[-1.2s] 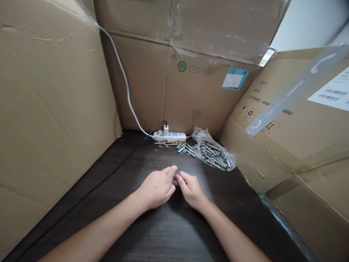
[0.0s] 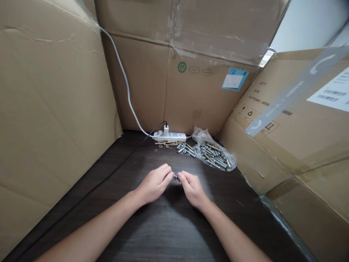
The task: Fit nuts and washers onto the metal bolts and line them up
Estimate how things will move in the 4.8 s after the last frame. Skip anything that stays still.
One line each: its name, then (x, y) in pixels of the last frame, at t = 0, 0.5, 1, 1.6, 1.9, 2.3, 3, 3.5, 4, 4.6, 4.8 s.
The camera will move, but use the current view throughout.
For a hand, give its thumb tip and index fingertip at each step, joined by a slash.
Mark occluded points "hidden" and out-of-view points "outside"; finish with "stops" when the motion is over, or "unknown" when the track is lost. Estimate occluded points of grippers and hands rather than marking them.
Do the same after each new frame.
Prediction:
left hand: (172, 174)/(169, 182) (170, 179)/(173, 177) (167, 180)/(173, 174) (171, 174)/(170, 180) (167, 179)/(173, 174) (170, 179)/(174, 172) (175, 176)/(174, 180) (175, 178)/(174, 182) (175, 177)/(174, 181) (175, 180)/(176, 179) (175, 180)/(177, 180)

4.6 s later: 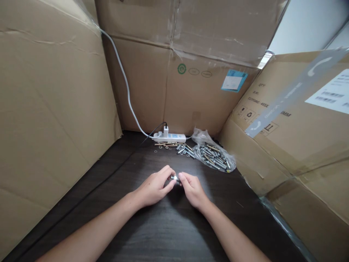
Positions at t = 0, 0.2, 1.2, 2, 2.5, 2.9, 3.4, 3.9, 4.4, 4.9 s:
metal expansion bolt: (177, 179) (177, 179) (176, 175) (176, 172) (187, 163) (221, 162) hidden hidden hidden hidden
silver hex nut: (175, 178) (175, 178) (173, 174) (170, 170) (182, 160) hidden hidden hidden hidden hidden
left hand: (175, 181)/(176, 180) (175, 182)/(177, 181) (172, 177)/(174, 176) (170, 172)/(171, 171) (166, 173)/(170, 170) (163, 175)/(169, 175) (161, 172)/(164, 173) (158, 171)/(160, 172) stops
right hand: (180, 174)/(182, 187) (180, 174)/(182, 187) (180, 174)/(181, 183) (181, 175)/(179, 176) (192, 167)/(188, 163) (219, 162)/(218, 160) (222, 163)/(218, 158) (201, 163)/(197, 161) (192, 158)/(189, 155) (193, 159)/(189, 156)

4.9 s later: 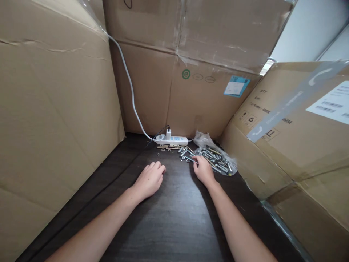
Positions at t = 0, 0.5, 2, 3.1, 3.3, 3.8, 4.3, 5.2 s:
silver threaded bolt: hidden hidden (178, 164) (173, 180) (172, 180) (173, 180) (175, 180) hidden
silver bolt sleeve: (189, 159) (189, 153) (186, 168) (184, 179) (185, 178) (186, 177) (184, 178) hidden
left hand: (161, 174)/(164, 176) (161, 175)/(164, 176) (178, 166)/(178, 166) (172, 182)/(173, 181) (172, 182)/(174, 182) (173, 182)/(175, 181) (175, 183)/(176, 182) (183, 187)/(187, 184)
right hand: (196, 162)/(192, 159) (195, 155)/(191, 153) (191, 172)/(187, 170) (194, 180)/(190, 179) (195, 179)/(191, 178) (196, 177)/(192, 175) (193, 179)/(189, 177) (186, 183)/(176, 182)

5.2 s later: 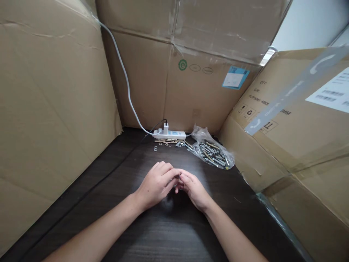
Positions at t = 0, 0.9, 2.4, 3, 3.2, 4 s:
silver threaded bolt: hidden (191, 164) (193, 168) (183, 174) stops
silver bolt sleeve: hidden (194, 164) (195, 168) (186, 174) stops
flat metal washer: (168, 190) (168, 190) (168, 189) (172, 175) (173, 174) (176, 176)
left hand: (177, 179)/(181, 175) (169, 179)/(172, 180) (170, 189)/(170, 188) (172, 174)/(168, 181) (174, 172)/(170, 180) (178, 180)/(178, 180)
right hand: (180, 175)/(170, 173) (200, 159)/(189, 161) (203, 159)/(190, 167) (192, 164)/(179, 175) stops

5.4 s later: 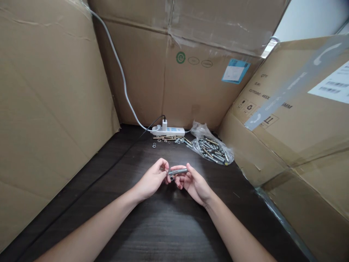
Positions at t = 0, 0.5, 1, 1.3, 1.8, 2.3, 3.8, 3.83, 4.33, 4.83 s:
right hand: (186, 164)/(173, 170) (189, 162)/(175, 169) (189, 161)/(176, 167) (190, 161)/(177, 166) (191, 160)/(178, 166) (190, 161)/(177, 166) (190, 161)/(177, 167) (190, 161)/(177, 167) (188, 163)/(176, 169) (177, 174)/(175, 173)

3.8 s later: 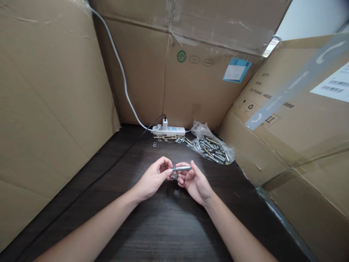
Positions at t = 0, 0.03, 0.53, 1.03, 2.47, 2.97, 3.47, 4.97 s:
silver hex nut: (172, 178) (172, 178) hidden hidden (169, 176) (168, 171) (165, 166) (173, 173)
flat metal washer: (176, 169) (176, 169) (175, 172) hidden hidden hidden (182, 165) (176, 173)
small spring washer: (173, 169) (173, 169) (174, 172) hidden hidden hidden (181, 165) (175, 173)
left hand: (176, 169)/(172, 169) (176, 169)/(172, 169) (176, 173)/(175, 171) (175, 176)/(175, 173) (171, 179)/(169, 178) (171, 172)/(168, 173) (167, 163)/(165, 170) (173, 169)/(172, 174)
right hand: (190, 161)/(178, 167) (190, 161)/(178, 167) (189, 162)/(176, 168) (177, 173)/(175, 172) unknown

